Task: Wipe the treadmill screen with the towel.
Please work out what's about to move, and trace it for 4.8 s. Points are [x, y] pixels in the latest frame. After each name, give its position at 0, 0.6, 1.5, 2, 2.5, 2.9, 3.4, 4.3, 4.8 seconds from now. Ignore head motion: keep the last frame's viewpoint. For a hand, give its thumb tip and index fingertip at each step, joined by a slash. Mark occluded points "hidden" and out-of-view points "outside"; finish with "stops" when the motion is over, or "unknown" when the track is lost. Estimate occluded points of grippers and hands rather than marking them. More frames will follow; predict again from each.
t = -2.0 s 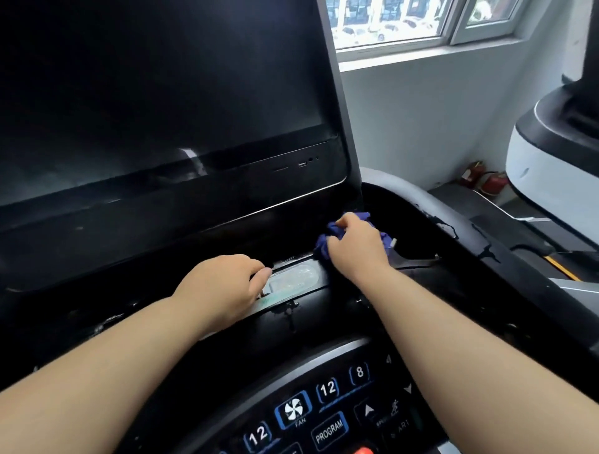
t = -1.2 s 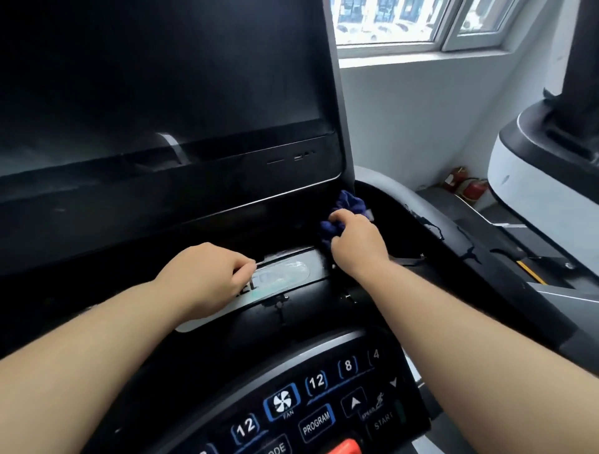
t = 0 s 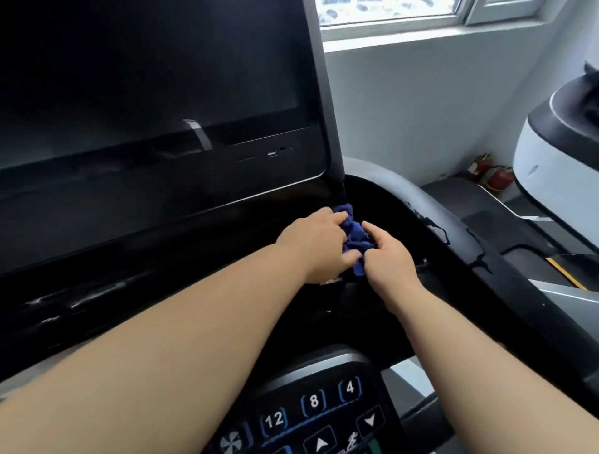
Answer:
blue towel: [355, 238] [279, 239] [133, 299] [137, 305] outside outside outside outside outside
left hand: [354, 250]/[345, 241] [269, 255]/[263, 251] [105, 319]/[107, 312] [103, 321]/[125, 320] outside outside outside outside outside
right hand: [369, 256]/[357, 222] [295, 235]/[288, 238] [225, 258]/[204, 262] [159, 293]/[149, 296] [23, 339]/[24, 338] [16, 362]/[20, 358] outside outside outside

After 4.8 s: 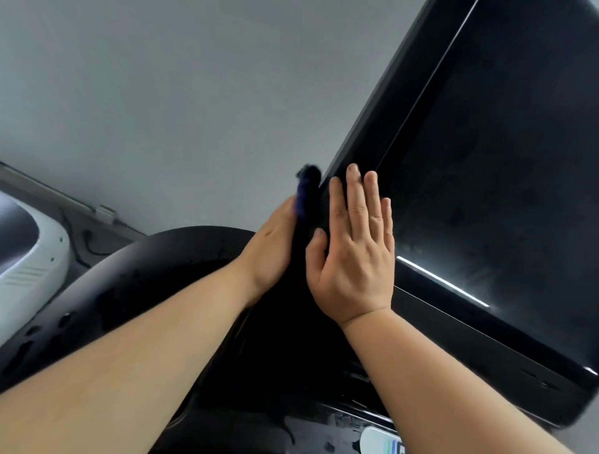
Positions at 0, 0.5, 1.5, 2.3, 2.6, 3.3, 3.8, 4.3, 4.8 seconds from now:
blue towel: [306, 192] [296, 219] [369, 104] [321, 185] [406, 46] outside outside [434, 17] [329, 201]
left hand: [300, 201]/[317, 185] [296, 214]/[293, 204] [359, 100]/[358, 109] [314, 183]/[319, 183] [391, 37]/[402, 65] outside outside outside/[431, 26] [327, 187]/[332, 185]
right hand: [323, 226]/[345, 177] [322, 228]/[342, 176] [406, 91]/[445, 31] [428, 33]/outside [442, 31]/outside outside outside outside [409, 173]/[424, 129]

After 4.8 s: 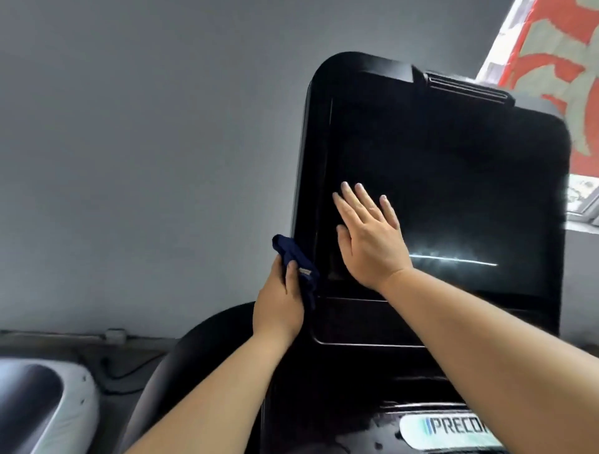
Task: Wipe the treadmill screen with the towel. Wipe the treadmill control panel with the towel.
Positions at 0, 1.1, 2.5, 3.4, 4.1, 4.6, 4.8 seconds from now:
blue towel: [298, 264] outside outside outside outside outside outside
left hand: [291, 258]/[296, 250] outside outside outside outside outside outside
right hand: [341, 224]/[337, 191] outside outside outside outside outside outside

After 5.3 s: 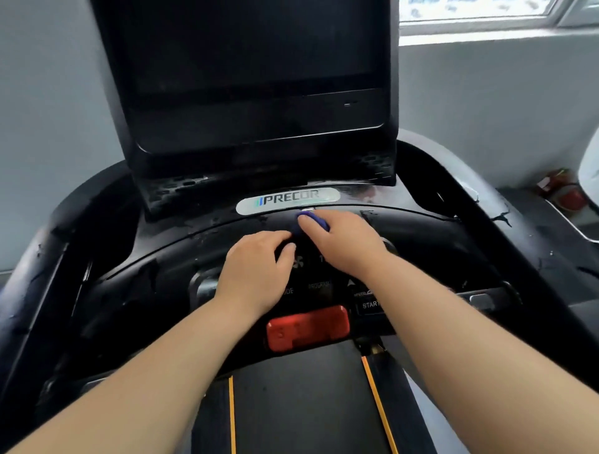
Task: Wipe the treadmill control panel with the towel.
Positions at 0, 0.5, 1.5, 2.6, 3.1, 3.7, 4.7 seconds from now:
blue towel: [314, 221] [409, 246] [403, 316] [340, 295] [289, 296] [239, 264] [361, 343]
left hand: [291, 241]/[290, 227] [332, 255]/[323, 228] [318, 296]/[320, 265] [239, 323]/[249, 288] [197, 307]/[202, 265] [167, 315]/[188, 296] [260, 354]/[288, 314]
right hand: [304, 214]/[310, 236] [410, 248]/[395, 253] [393, 342]/[387, 314] [336, 307]/[342, 283] [297, 307]/[295, 286] [238, 282]/[239, 257] [364, 346]/[378, 331]

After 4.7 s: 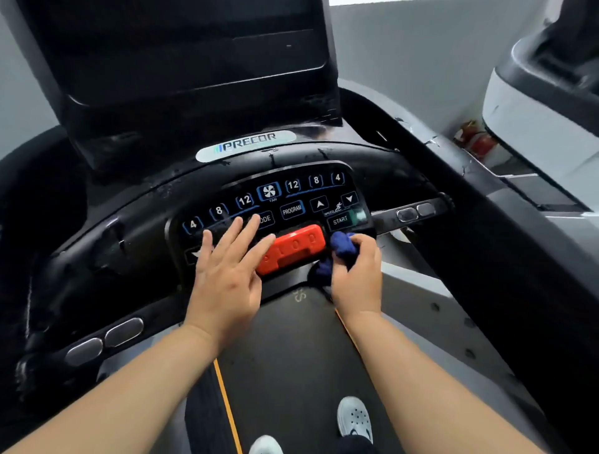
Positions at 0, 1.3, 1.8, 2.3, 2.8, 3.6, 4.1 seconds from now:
blue towel: [337, 254] [308, 274] [261, 296] [207, 322] [155, 237] [153, 228] [172, 285]
left hand: [250, 272]/[269, 235] [312, 271]/[324, 267] unknown
right hand: [340, 255]/[349, 240] [315, 267]/[319, 272] [350, 211]/[339, 204] [298, 202]/[283, 174] [252, 205]/[237, 178] [219, 207]/[215, 183] [176, 242]/[152, 221]

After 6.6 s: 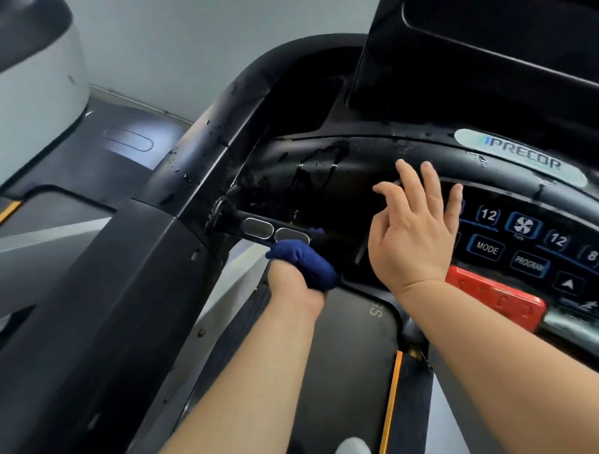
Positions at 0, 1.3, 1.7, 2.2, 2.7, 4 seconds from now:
blue towel: [304, 261] [261, 204] [272, 260] [337, 280] outside outside
left hand: [290, 252]/[300, 244] [285, 186]/[254, 190] [252, 256]/[256, 245] [339, 267]/[335, 268] outside outside
right hand: [388, 208]/[381, 189] [389, 207]/[380, 191] [387, 211]/[375, 198] [401, 217]/[382, 193] outside outside

